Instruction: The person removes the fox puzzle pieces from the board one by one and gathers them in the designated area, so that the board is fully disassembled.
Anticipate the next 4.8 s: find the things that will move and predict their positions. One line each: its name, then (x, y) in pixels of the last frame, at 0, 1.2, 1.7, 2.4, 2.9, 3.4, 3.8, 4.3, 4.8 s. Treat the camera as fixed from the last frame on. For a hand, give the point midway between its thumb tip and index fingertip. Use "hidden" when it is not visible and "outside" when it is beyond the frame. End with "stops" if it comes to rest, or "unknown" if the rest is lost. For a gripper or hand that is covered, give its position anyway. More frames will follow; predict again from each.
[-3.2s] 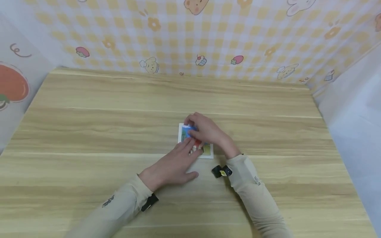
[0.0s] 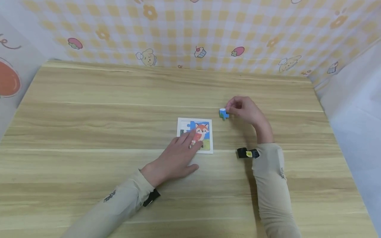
right hand: (226, 109) (226, 110) (226, 110) (225, 108) (209, 107) (190, 126) stops

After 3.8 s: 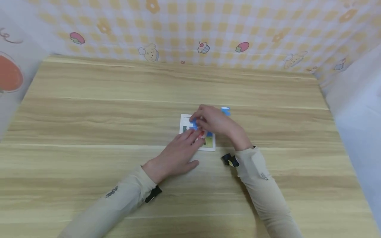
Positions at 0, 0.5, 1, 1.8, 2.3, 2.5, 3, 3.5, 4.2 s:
sky and fox ear puzzle piece: (195, 124) (196, 123) (196, 122) (197, 121) (198, 120) (197, 119) (200, 112) (216, 105) (237, 108)
right hand: (191, 122) (192, 122) (193, 121) (196, 120) (196, 116) (196, 115) (202, 110) (217, 100) (238, 102)

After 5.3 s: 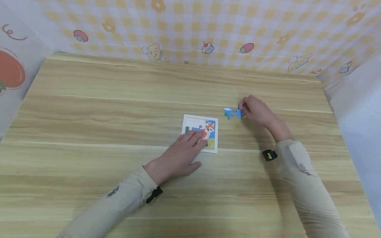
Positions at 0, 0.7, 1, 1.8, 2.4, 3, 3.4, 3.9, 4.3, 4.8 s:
left hand: (202, 155) (202, 154) (201, 153) (200, 148) stops
right hand: (241, 108) (244, 103) (225, 114) (206, 122) (206, 124) (206, 123) (209, 125) stops

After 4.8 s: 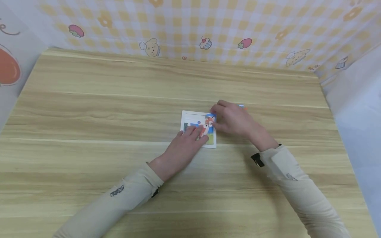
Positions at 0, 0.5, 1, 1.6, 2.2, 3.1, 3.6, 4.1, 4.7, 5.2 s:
fox face puzzle piece: (210, 119) (229, 111) (251, 107) stops
left hand: (198, 143) (197, 143) (197, 142) (197, 143) (196, 143) (195, 147) (193, 154) stops
right hand: (210, 120) (229, 111) (252, 109) (254, 110) (253, 110) (257, 106) (223, 116) (188, 127) (189, 126) (190, 125)

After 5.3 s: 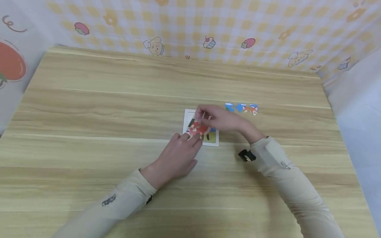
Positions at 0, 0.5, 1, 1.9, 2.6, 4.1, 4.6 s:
tree and fox back puzzle piece: (194, 124) (219, 116) (234, 116) (232, 119) (231, 119) hidden hidden
right hand: (196, 121) (220, 112) (238, 112) (235, 115) (234, 116) (220, 118) (202, 122)

